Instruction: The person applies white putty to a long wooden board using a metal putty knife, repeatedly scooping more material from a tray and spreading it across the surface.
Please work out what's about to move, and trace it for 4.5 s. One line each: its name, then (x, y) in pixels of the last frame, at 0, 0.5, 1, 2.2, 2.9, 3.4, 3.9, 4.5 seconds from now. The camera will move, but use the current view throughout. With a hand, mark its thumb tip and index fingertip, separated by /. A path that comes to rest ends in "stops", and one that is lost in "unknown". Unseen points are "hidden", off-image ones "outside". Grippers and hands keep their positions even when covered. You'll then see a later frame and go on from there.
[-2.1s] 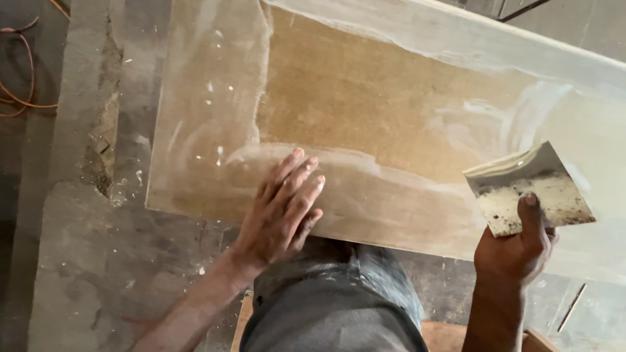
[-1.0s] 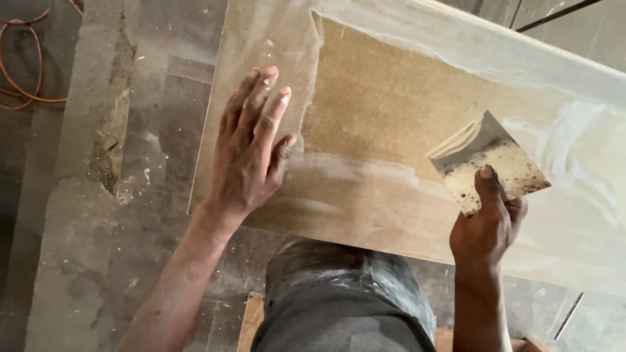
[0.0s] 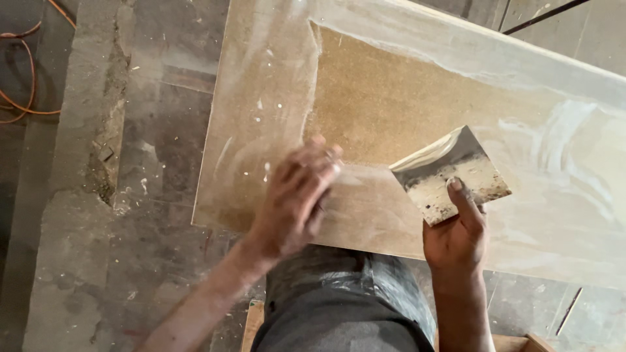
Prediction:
flat metal putty knife: (450, 175) (435, 183) (454, 181) (550, 155) (571, 195) outside outside (612, 173)
left hand: (333, 183)/(338, 164) (337, 207)/(345, 192) (356, 189)/(358, 169) outside outside (614, 167)/(610, 129) (570, 95)/(534, 75) (471, 70)/(464, 62)
right hand: (455, 185)/(459, 162) (442, 192)/(445, 169) (465, 188)/(465, 167) (559, 167)/(567, 153) (588, 209)/(583, 198) outside outside (625, 178)/(611, 169)

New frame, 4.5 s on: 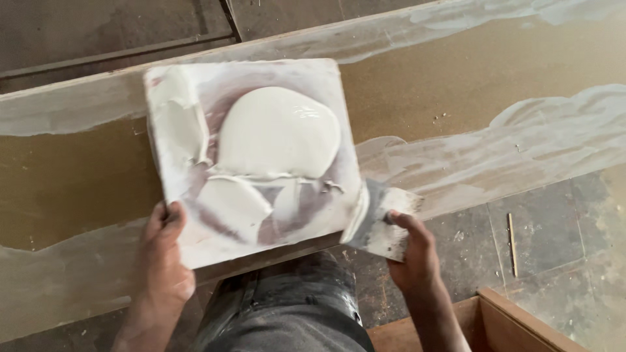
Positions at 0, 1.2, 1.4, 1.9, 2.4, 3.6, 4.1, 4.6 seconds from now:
flat metal putty knife: (383, 221) (477, 184) (496, 178) (488, 196) (346, 234) (292, 216) (268, 186) (259, 156)
square white putty tray: (254, 159) (111, 179) (107, 184) (111, 206) (202, 204) (184, 179) (182, 179) (195, 175)
left hand: (183, 217)/(190, 201) (85, 295)/(89, 274) (79, 303)/(91, 279) (84, 307)/(89, 293) (201, 225)/(210, 221) (244, 257)/(243, 262) (244, 256)/(246, 260) (250, 255)/(249, 258)
right hand: (392, 223)/(383, 217) (490, 188)/(481, 168) (509, 185)/(501, 163) (491, 204)/(490, 187) (350, 245)/(353, 233) (305, 229)/(296, 213) (281, 196)/(269, 181) (271, 163)/(261, 151)

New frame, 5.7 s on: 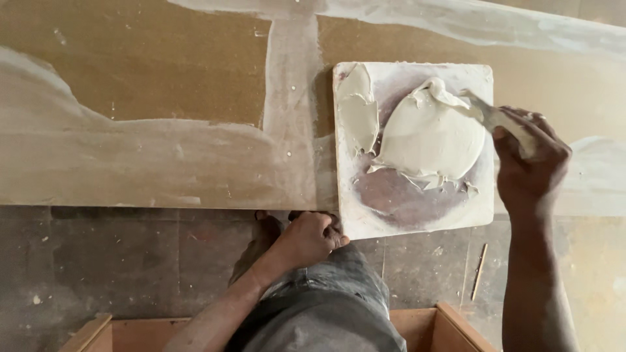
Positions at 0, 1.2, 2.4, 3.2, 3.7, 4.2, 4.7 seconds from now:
flat metal putty knife: (497, 120) (394, 234) (385, 169) (453, 185) (403, 204) (390, 240) (393, 217)
square white putty tray: (415, 149) (408, 142) (409, 138) (404, 136) (412, 136) stops
left hand: (346, 239)/(326, 242) (343, 233)/(327, 230) (343, 230)/(329, 228) (343, 231)/(329, 226) stops
right hand: (497, 134)/(500, 115) (415, 248)/(402, 224) (405, 171)/(381, 162) (473, 201)/(447, 181) (437, 215)/(407, 197) (424, 246)/(400, 226) (434, 220)/(401, 206)

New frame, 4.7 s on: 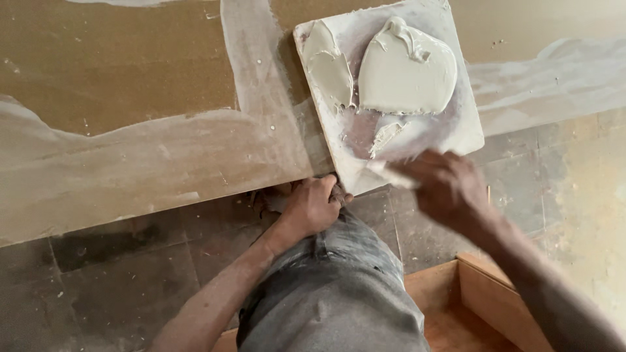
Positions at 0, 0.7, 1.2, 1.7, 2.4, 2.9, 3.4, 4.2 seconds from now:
flat metal putty knife: (391, 174) (388, 185) (387, 183) (382, 191) (461, 125) (402, 134) (410, 138) (400, 215)
right hand: (428, 167)/(396, 161) (417, 187)/(385, 173) (427, 171)/(394, 167) (423, 184)/(382, 173) (478, 142)/(459, 128) (421, 142)/(393, 134) (431, 156)/(406, 139) (414, 211)/(408, 215)

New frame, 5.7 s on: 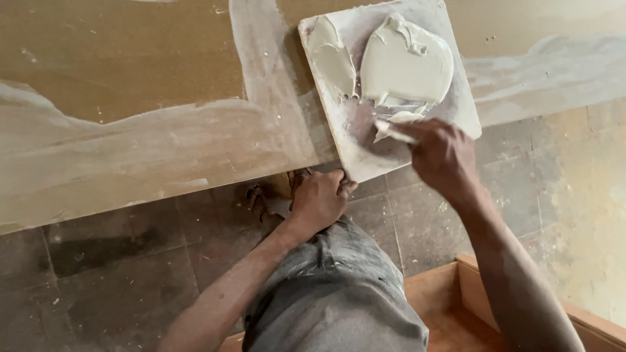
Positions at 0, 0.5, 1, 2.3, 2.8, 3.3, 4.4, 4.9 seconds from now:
flat metal putty knife: (396, 131) (459, 147) (397, 137) (450, 203) (541, 196) (584, 181) outside outside
square white putty tray: (389, 86) (396, 84) (388, 84) (366, 143) (366, 143) (366, 143) hidden hidden
left hand: (353, 184)/(343, 189) (353, 182)/(345, 190) (355, 183)/(343, 190) (445, 175)/(441, 177) (541, 169)/(537, 172) (594, 151)/(585, 152) outside outside/(619, 85)
right hand: (411, 139)/(392, 127) (462, 151)/(461, 138) (420, 141)/(395, 134) (474, 245)/(479, 221) (545, 234)/(561, 203) (571, 200)/(609, 176) outside outside

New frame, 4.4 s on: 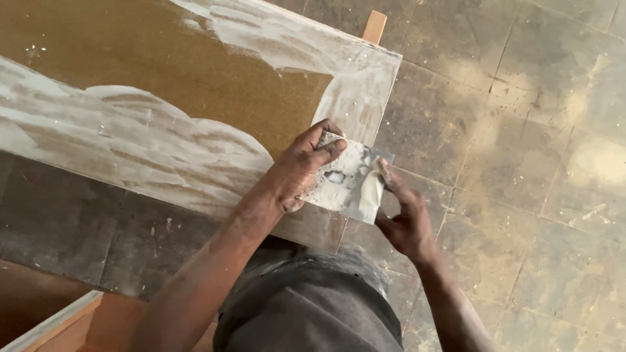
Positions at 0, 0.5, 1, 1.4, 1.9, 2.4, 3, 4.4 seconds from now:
flat metal putty knife: (347, 178) (352, 168) (345, 148) (363, 160) (352, 147) (363, 147) (349, 135) (357, 147)
left hand: (344, 141)/(339, 145) (352, 138)/(346, 140) (336, 123)/(333, 122) (353, 131)/(348, 131) (341, 120)/(340, 118) (352, 118)/(351, 120) (330, 114)/(329, 114) (344, 119)/(340, 125)
right hand: (369, 207)/(385, 170) (392, 195)/(388, 170) (395, 202)/(386, 193) (402, 181)/(403, 157) (413, 142)/(412, 120) (406, 154)/(404, 133) (425, 132)/(419, 102) (406, 184)/(409, 151)

